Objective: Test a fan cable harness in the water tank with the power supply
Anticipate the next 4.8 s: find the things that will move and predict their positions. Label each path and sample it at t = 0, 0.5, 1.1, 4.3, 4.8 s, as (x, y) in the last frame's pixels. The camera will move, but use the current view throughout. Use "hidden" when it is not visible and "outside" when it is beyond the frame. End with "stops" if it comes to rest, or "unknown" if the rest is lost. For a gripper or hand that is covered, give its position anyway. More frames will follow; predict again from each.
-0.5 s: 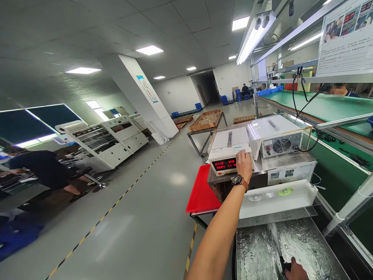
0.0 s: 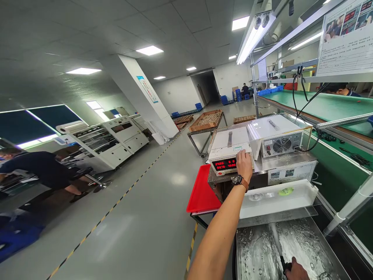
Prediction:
small black motor unit with cable harness: (286, 267) (286, 267) (287, 266) (286, 259) (290, 265)

